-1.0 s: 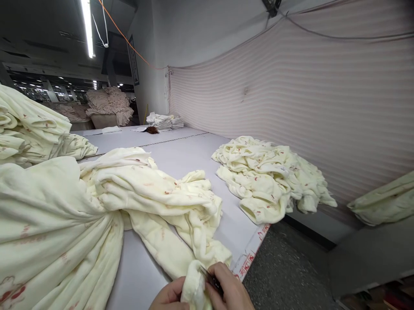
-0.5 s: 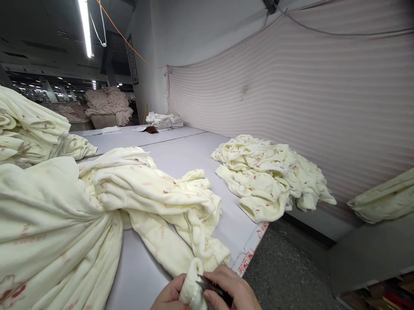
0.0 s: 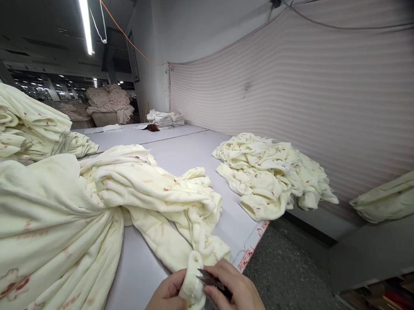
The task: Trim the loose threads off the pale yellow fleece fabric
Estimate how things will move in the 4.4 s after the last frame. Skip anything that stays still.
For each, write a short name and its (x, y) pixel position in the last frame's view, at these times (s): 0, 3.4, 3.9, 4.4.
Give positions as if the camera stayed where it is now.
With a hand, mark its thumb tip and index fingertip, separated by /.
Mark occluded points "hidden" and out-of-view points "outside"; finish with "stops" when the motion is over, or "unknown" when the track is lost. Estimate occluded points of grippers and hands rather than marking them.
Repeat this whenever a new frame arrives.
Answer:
black thread snips: (212, 281) (226, 221) (223, 237) (206, 241)
pale yellow fleece garment: (165, 217) (157, 199) (164, 204) (158, 205)
right hand: (208, 282)/(201, 274) (216, 222)/(217, 211) (211, 234)/(209, 237) (195, 239)/(197, 239)

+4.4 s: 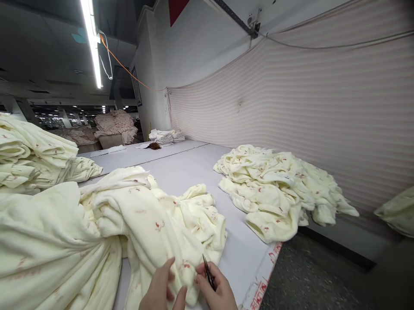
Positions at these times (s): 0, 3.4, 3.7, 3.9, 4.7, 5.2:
black thread snips: (209, 274) (209, 277) (212, 237) (213, 238) (210, 255) (209, 264)
pale yellow fleece garment: (155, 231) hidden (156, 218) (161, 215) (163, 216) (159, 219)
right hand: (196, 271)/(198, 271) (201, 275)/(203, 278) (214, 238)/(210, 233) (213, 238)/(210, 236) (210, 259)/(206, 255) (206, 264)/(199, 258)

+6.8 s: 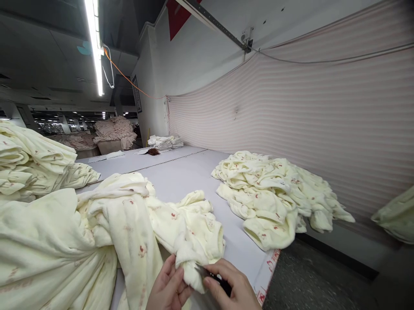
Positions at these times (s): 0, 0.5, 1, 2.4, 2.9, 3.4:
black thread snips: (212, 276) (215, 275) (211, 275) (221, 275) (232, 265) (218, 238)
right hand: (206, 277)/(200, 273) (207, 275)/(203, 277) (209, 277)/(203, 267) (218, 277)/(217, 264) (225, 264)/(218, 252) (222, 242)/(214, 240)

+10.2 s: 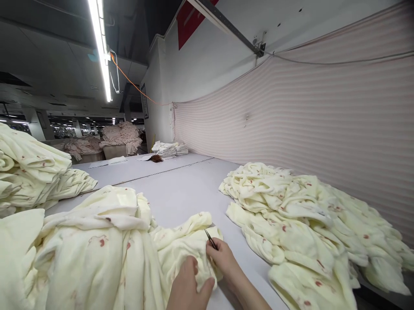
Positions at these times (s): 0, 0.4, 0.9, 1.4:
black thread snips: (212, 240) (215, 274) (206, 276) (210, 286)
left hand: (209, 282)/(204, 273) (190, 279)/(193, 277) (177, 287)/(184, 283) (188, 278)/(195, 282)
right hand: (206, 247)/(207, 252) (212, 275)/(206, 267) (203, 278)/(198, 280) (207, 283)/(209, 288)

